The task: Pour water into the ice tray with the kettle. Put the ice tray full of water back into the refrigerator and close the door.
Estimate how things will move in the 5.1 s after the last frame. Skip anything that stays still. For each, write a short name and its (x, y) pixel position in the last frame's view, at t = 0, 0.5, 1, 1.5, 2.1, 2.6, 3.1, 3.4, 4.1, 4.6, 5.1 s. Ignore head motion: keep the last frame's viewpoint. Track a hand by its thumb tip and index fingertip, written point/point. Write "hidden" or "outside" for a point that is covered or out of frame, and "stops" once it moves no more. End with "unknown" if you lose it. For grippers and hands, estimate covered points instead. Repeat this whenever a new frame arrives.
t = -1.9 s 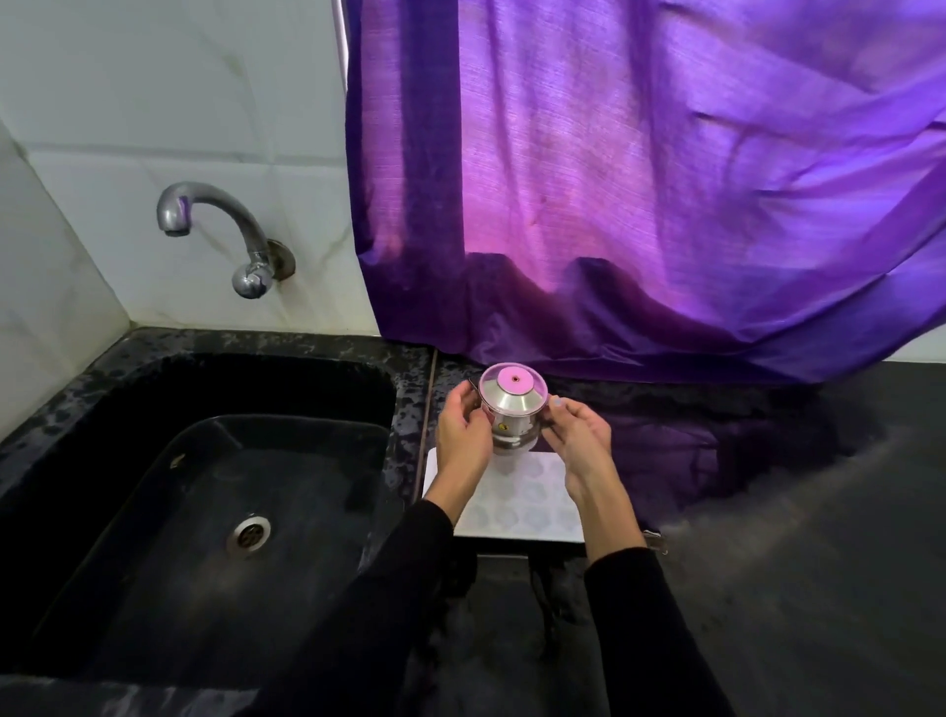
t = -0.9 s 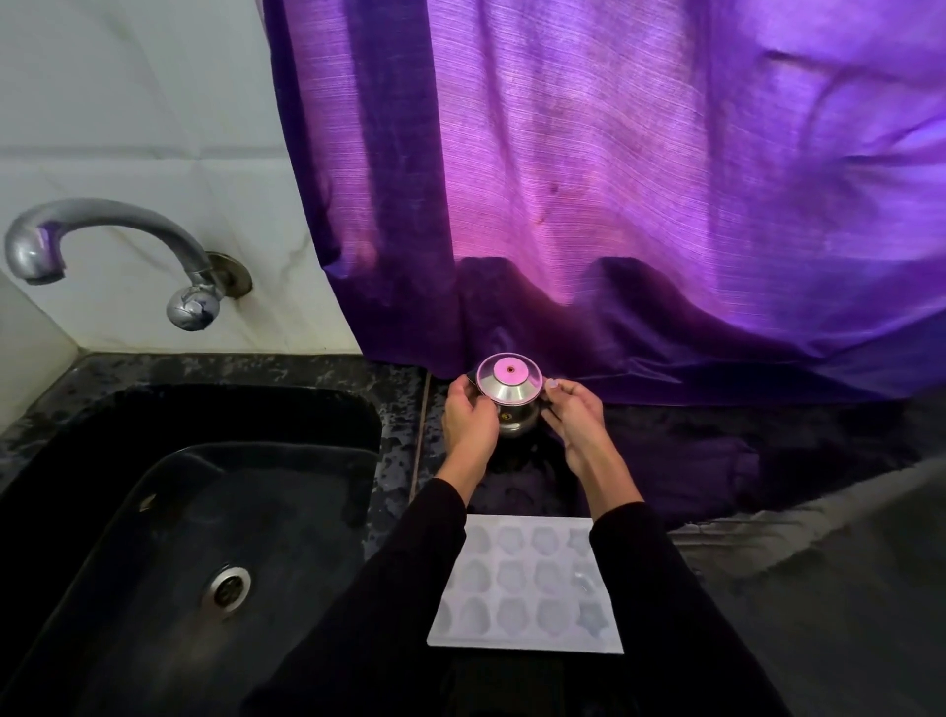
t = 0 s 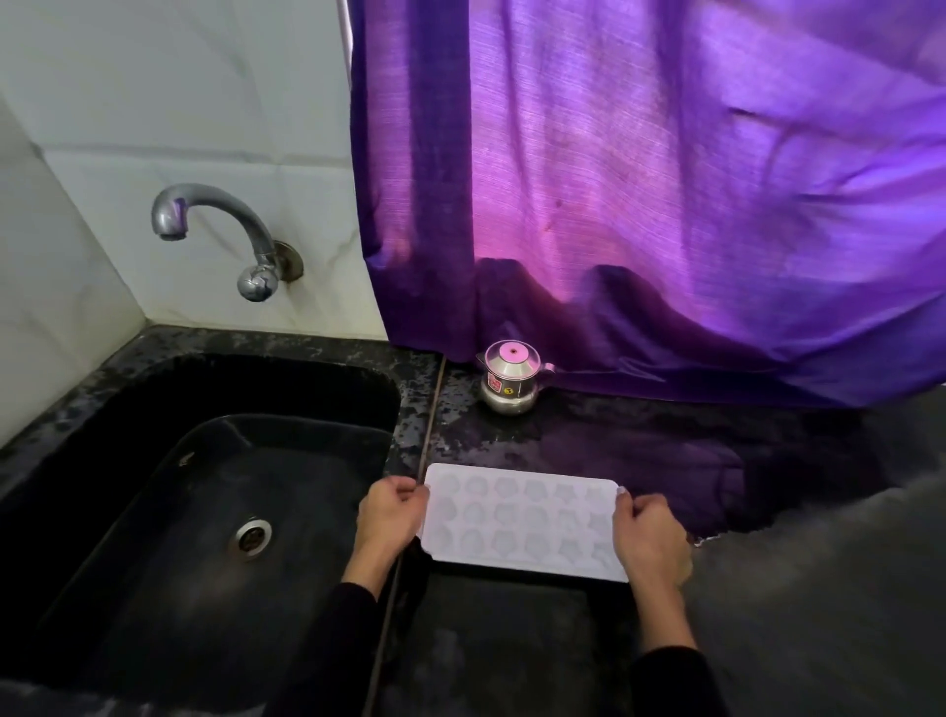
white ice tray: (522, 520) (515, 521) (482, 535) (380, 594) outside outside hidden hidden hidden hidden hidden
left hand: (424, 486)/(416, 483) (424, 515)/(426, 500) (377, 543)/(382, 523) (240, 645)/(254, 623) outside unknown
right hand: (626, 489)/(633, 509) (613, 502)/(612, 511) (585, 495)/(581, 501) (486, 513)/(485, 513) (154, 675)/(166, 668) outside unknown

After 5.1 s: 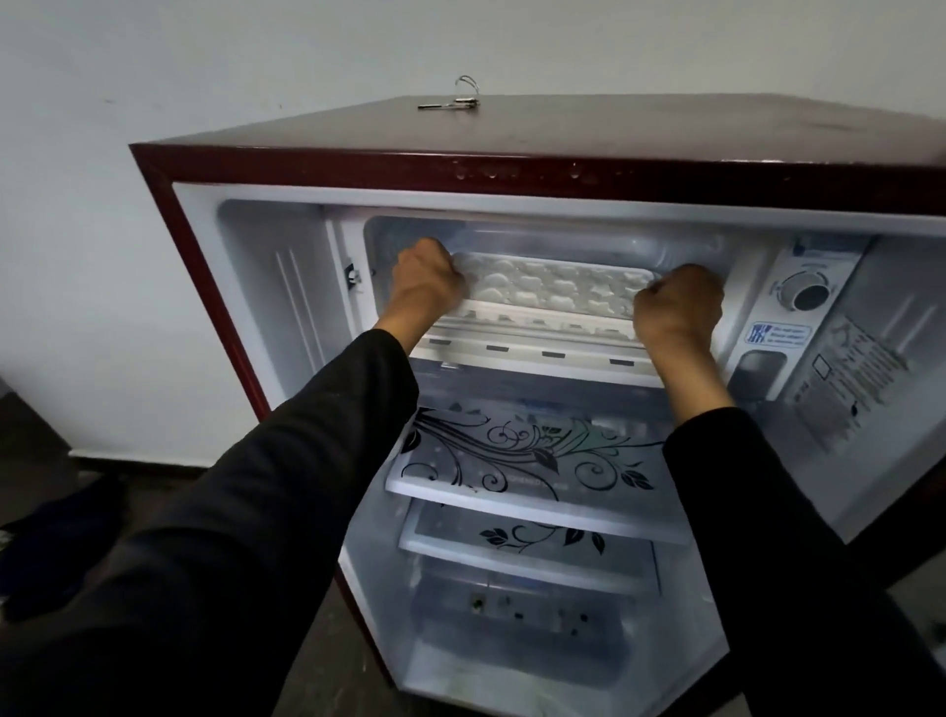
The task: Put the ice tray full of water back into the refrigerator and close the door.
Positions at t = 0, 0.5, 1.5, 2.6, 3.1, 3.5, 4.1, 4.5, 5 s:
left hand: (451, 269)/(447, 279) (461, 275)/(449, 280) (473, 345)/(466, 380) unknown
right hand: (664, 283)/(661, 292) (640, 280)/(644, 286) (620, 330)/(632, 315) unknown

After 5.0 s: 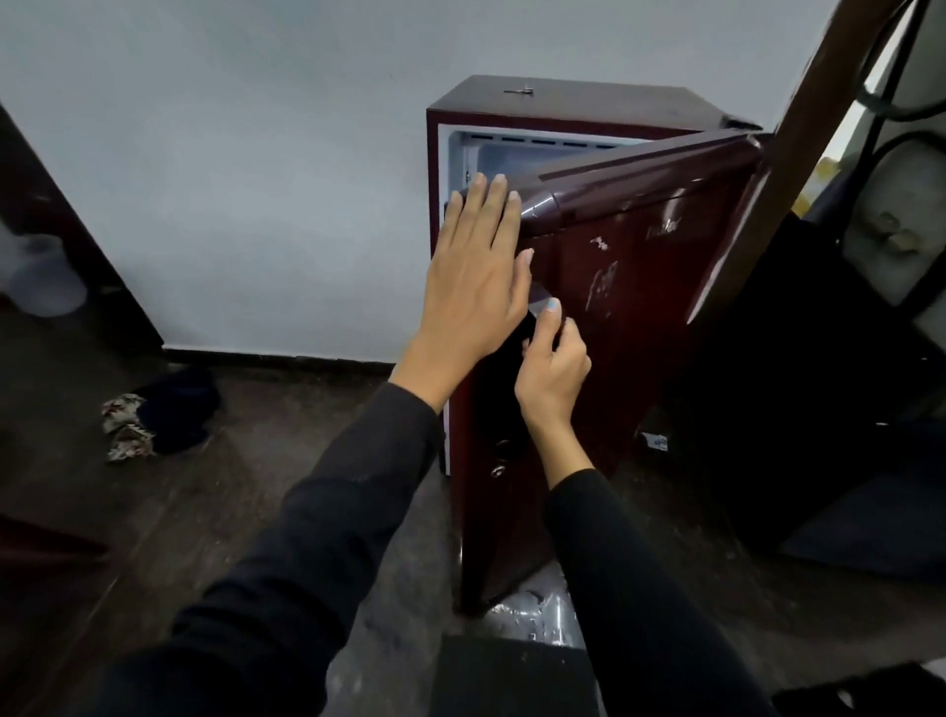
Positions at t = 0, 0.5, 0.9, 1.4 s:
maroon refrigerator door: (599, 347) (600, 332) (609, 324) (615, 320)
left hand: (522, 246)/(506, 195) (455, 185)/(441, 148) (440, 157)/(434, 132) (439, 141)/(436, 117)
right hand: (555, 302)/(527, 333) (456, 248)/(454, 277) (438, 226)/(441, 245) (432, 212)/(440, 221)

